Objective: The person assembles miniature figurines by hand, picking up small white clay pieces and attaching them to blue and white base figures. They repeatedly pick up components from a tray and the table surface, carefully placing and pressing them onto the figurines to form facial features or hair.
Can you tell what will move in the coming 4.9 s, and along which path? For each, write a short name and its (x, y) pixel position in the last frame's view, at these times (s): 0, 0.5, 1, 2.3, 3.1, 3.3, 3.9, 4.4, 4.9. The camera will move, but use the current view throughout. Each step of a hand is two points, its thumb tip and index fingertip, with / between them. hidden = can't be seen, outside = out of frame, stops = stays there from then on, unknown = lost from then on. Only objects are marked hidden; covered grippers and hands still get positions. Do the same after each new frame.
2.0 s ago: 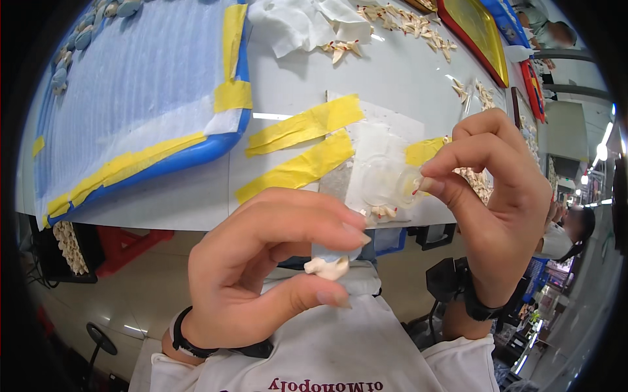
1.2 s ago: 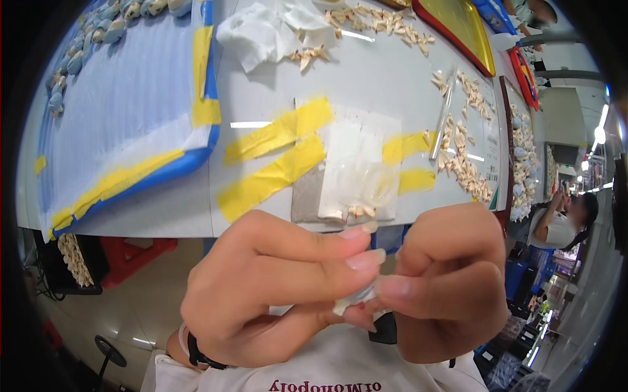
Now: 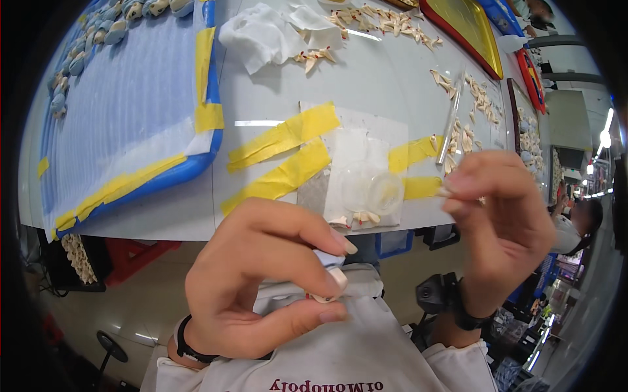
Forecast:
blue-haired figurine head: (327, 273) (335, 271) (337, 290) hidden hidden hidden hidden hidden hidden
blue-haired figurine head: hidden hidden hidden (75, 225) (304, 256) (305, 258) (298, 255) (300, 247) (285, 264)
small cream red-tipped ear piece: (444, 192) (402, 207) (355, 285) hidden hidden hidden hidden hidden hidden
small cream red-tipped ear piece: hidden hidden hidden hidden (477, 237) (471, 201) (448, 218) (441, 192) (417, 194)
left hand: (334, 315)/(320, 286) (360, 320)/(329, 232) (350, 324)/(321, 263) (93, 243)/(99, 168) (323, 289)/(327, 238) (311, 286)/(316, 232) (316, 302)/(289, 226) (305, 307)/(284, 251) (306, 320)/(277, 236)
right hand: (447, 198)/(461, 189) (416, 222)/(430, 214) (367, 286)/(384, 284) (507, 116)/(507, 104) (479, 234)/(477, 227) (476, 212)/(483, 204) (444, 227)/(463, 208) (440, 196)/(461, 187) (418, 199)/(437, 188)

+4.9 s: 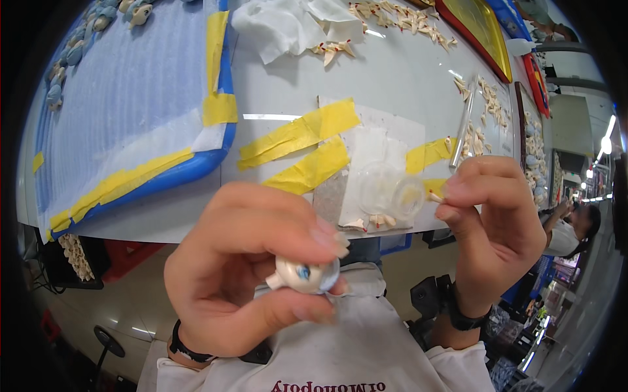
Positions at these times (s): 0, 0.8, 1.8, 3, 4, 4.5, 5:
blue-haired figurine head: (307, 273) (350, 290) (333, 254) (334, 268) (442, 285) hidden hidden
small cream red-tipped ear piece: (436, 197) (377, 291) hidden hidden hidden hidden hidden
left hand: (331, 332)/(296, 242) (365, 332)/(345, 242) (350, 303)/(325, 244) (351, 315)/(337, 246) (406, 307)/(421, 288) unknown
right hand: (436, 202)/(456, 192) (392, 281)/(403, 287) (495, 153)/(498, 141) (440, 196)/(448, 180) (426, 319)/(454, 242) (535, 189)/(542, 175) (540, 145)/(541, 127)

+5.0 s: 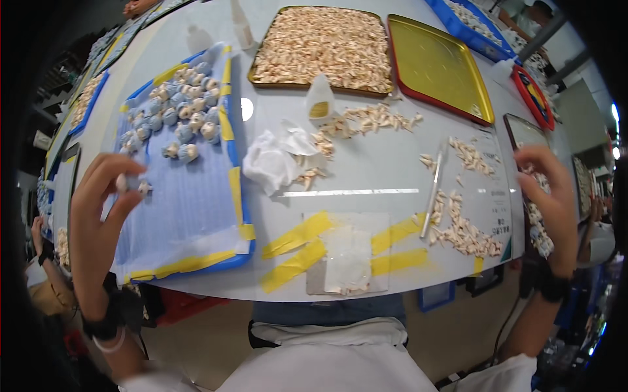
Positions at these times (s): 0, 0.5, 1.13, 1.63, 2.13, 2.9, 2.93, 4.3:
blue-haired figurine head: (127, 182) (236, 269) (329, 315) (338, 316) (344, 305) (356, 318) (357, 319) (290, 321)
small cream red-tipped ear piece: hidden (422, 160) (430, 280) (371, 274) (384, 304) (365, 331) (360, 334) hidden
left hand: (134, 205)/(136, 181) (279, 360)/(283, 338) (316, 346)/(308, 312) (318, 347)/(299, 297) (315, 336)/(299, 292) (321, 356)/(313, 303) (323, 358)/(314, 304) (320, 347)/(301, 317)
right hand: (522, 180)/(520, 161) (434, 158)/(436, 155) (427, 287)/(438, 275) (391, 278)/(386, 275) (371, 314)/(398, 301) (354, 341)/(377, 330) (351, 343)/(373, 333) (473, 221)/(478, 213)

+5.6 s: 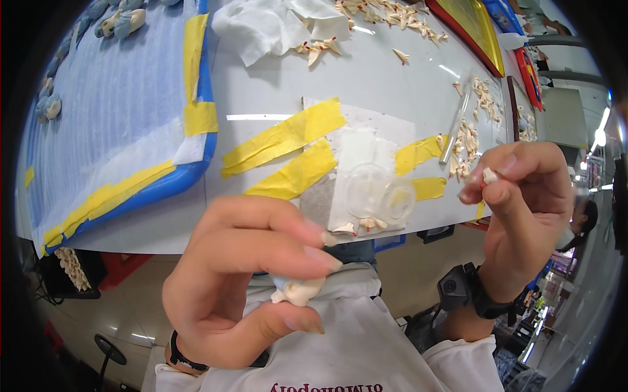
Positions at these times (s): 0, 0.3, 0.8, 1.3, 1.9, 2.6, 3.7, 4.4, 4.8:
blue-haired figurine head: (299, 287) (306, 280) (335, 275) (433, 227) (532, 157) hidden hidden hidden hidden
blue-haired figurine head: hidden hidden hidden hidden hidden (101, 36) (334, 283) (359, 291) (343, 306)
small cream red-tipped ear piece: (489, 176) (436, 194) (410, 226) (373, 329) hidden hidden hidden hidden hidden
small cream red-tipped ear piece: hidden hidden hidden hidden hidden hidden (444, 191) (389, 314) (368, 308)
left hand: (329, 332)/(294, 257) (332, 312)/(296, 254) (354, 329)/(327, 244) (342, 308)/(357, 299) (88, 207)/(57, 139) (95, 55)/(106, 28) (355, 326)/(332, 256) (379, 340)/(357, 264) (362, 326)/(337, 267)
right hand: (496, 181)/(508, 165) (440, 196)/(462, 179) (402, 226)/(435, 212) (386, 295)/(397, 315) (538, 173)/(539, 159) (481, 113)/(483, 105) (458, 195)/(469, 184) (398, 291)/(424, 298) (463, 236)/(504, 200)

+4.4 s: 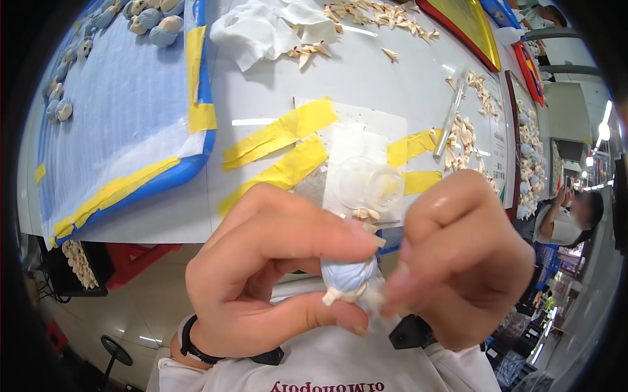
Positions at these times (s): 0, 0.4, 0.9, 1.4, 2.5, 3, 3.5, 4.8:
blue-haired figurine head: (347, 275) (332, 290) (283, 276) (327, 257) (336, 285) (544, 165) hidden hidden
small cream red-tipped ear piece: (376, 299) (357, 293) (298, 283) hidden hidden hidden hidden hidden
small cream red-tipped ear piece: hidden hidden (413, 85) (441, 193) (356, 278) hidden hidden hidden
left hand: (368, 327)/(345, 249) (352, 313)/(323, 249) (319, 308)/(274, 244) (337, 315)/(323, 274) (353, 323)/(318, 246) (95, 178)/(78, 102) (117, 49)/outside (343, 315)/(344, 264)
right hand: (387, 276)/(410, 282) (449, 219)/(487, 179) (430, 82)/(428, 74) (447, 193)/(459, 184) (355, 294)/(380, 277) (543, 167)/(544, 157) (496, 122)/(498, 112) (516, 186)/(519, 175)

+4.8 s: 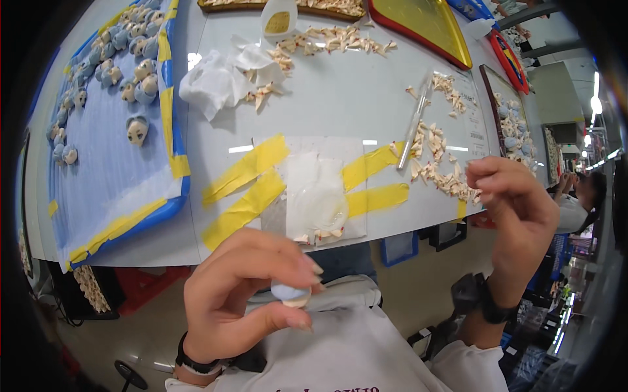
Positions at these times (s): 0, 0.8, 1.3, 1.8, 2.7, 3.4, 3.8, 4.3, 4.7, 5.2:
blue-haired figurine head: (291, 292) (279, 277) (300, 308) (252, 276) (263, 282) (269, 283) (283, 286) (366, 281) (524, 155) hidden
small cream red-tipped ear piece: hidden (337, 206) (315, 310) (263, 282) (252, 294) (248, 283) (258, 290) hidden hidden hidden
small cream red-tipped ear piece: hidden hidden hidden hidden (423, 246) (352, 207) (317, 285) hidden hidden hidden
left hand: (308, 321)/(302, 277) (299, 320)/(277, 256) (323, 311)/(296, 279) (295, 299)/(254, 252) (303, 320)/(253, 265) (301, 330)/(268, 251) (304, 329)/(266, 249) (355, 315)/(341, 285) (55, 142)/(58, 110) (119, 103)/(127, 81)
right hand: (486, 184)/(487, 173) (356, 204)/(346, 188) (339, 278)/(335, 301) (399, 94)/(399, 75) (428, 243)/(434, 221) (377, 209)/(370, 204) (317, 286)/(335, 275) (357, 329)/(366, 243) (528, 162)/(531, 148) (458, 124)/(462, 115)

